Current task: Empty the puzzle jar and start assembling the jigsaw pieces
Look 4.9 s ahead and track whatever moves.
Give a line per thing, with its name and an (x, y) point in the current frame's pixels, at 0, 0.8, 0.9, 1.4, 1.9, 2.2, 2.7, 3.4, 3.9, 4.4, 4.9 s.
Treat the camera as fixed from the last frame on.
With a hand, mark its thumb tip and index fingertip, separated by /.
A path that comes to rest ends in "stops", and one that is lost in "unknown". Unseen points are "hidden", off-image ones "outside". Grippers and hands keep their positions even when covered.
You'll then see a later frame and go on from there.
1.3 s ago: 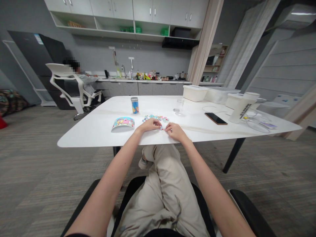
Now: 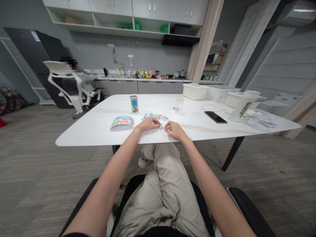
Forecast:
left hand: (159, 126)/(161, 127) (158, 125)/(160, 125) (159, 124)/(160, 124) (157, 124)/(159, 123) (156, 126)/(155, 128) (157, 130)/(159, 131) (158, 132)/(160, 132) stops
right hand: (168, 129)/(163, 132) (168, 129)/(164, 132) (168, 129)/(163, 132) (168, 129)/(163, 130) (169, 128)/(165, 130) (168, 128)/(164, 129) (167, 131)/(164, 132) (160, 116)/(160, 119) (164, 119)/(161, 122) (162, 122)/(162, 124) (162, 125)/(160, 125)

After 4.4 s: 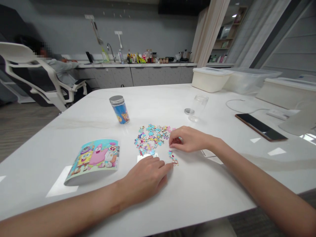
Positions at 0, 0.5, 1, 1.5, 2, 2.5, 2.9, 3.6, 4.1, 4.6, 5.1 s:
small section of joined jigsaw pieces: (173, 158) (174, 159) (173, 159) (173, 159) (174, 160) (172, 161) (172, 161) (166, 157) stops
left hand: (163, 172)/(170, 170) (164, 172)/(169, 171) (165, 173)/(170, 171) (165, 172)/(169, 169) (164, 162)/(165, 161) (163, 159)/(165, 162) (159, 157)/(164, 155) (164, 160)/(164, 156) (164, 160)/(164, 156) stops
right hand: (173, 147)/(172, 149) (173, 152)/(171, 154) (175, 151)/(172, 153) (173, 153)/(171, 153) (174, 156)/(172, 154) (179, 164)/(176, 158) (176, 164)/(174, 160) (172, 158)/(172, 155) (171, 157)/(172, 155) (170, 155)/(171, 157) (170, 159)/(169, 163)

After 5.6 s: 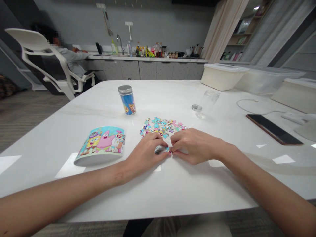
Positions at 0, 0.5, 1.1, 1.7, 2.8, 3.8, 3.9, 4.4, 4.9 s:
left hand: (170, 153)/(169, 150) (170, 154)/(170, 150) (161, 138)/(154, 124) (158, 120)/(161, 116) (149, 125)/(161, 125) (160, 127)/(162, 126) (161, 127)/(162, 127) (159, 126)/(162, 124) (170, 123)/(166, 121)
right hand: (175, 151)/(178, 157) (177, 135)/(178, 141) (176, 123)/(174, 116) (173, 120)/(170, 119) (171, 126)/(162, 126) (173, 125)/(165, 124) (174, 125)/(167, 124) (173, 125)/(166, 123) (171, 124)/(165, 123)

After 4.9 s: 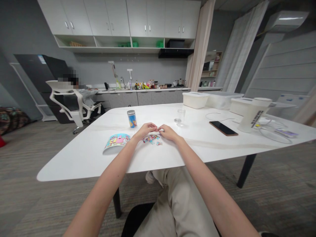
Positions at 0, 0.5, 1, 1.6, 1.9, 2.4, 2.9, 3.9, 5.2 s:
left hand: (158, 129)/(156, 128) (157, 129)/(154, 129) (138, 130)/(141, 130) (146, 135)/(145, 134) (154, 138)/(153, 137) (155, 139)/(155, 139) (157, 139)/(156, 138) (157, 134)/(156, 135) (159, 145)/(161, 144)
right hand: (160, 132)/(157, 131) (156, 129)/(156, 129) (161, 131)/(159, 133) (165, 136)/(161, 133) (159, 137)/(157, 137) (159, 138)/(157, 138) (158, 138)/(157, 137) (159, 134)/(158, 131) (165, 147)/(161, 147)

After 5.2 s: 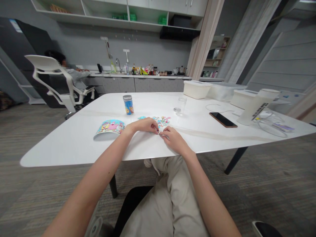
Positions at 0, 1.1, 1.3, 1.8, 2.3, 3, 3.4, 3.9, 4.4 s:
left hand: (157, 133)/(158, 132) (156, 134)/(158, 132) (156, 134)/(158, 132) (156, 134)/(158, 132) (156, 134)/(158, 132) (156, 133)/(158, 132) (157, 134)/(158, 132) (150, 128)/(150, 126) (144, 133)/(149, 125)
right hand: (162, 136)/(158, 135) (161, 139)/(157, 138) (162, 137)/(158, 138) (163, 137)/(159, 139) (163, 138)/(159, 138) (163, 138)/(159, 139) (163, 138)/(159, 138) (168, 133)/(168, 134) (163, 124)/(165, 121)

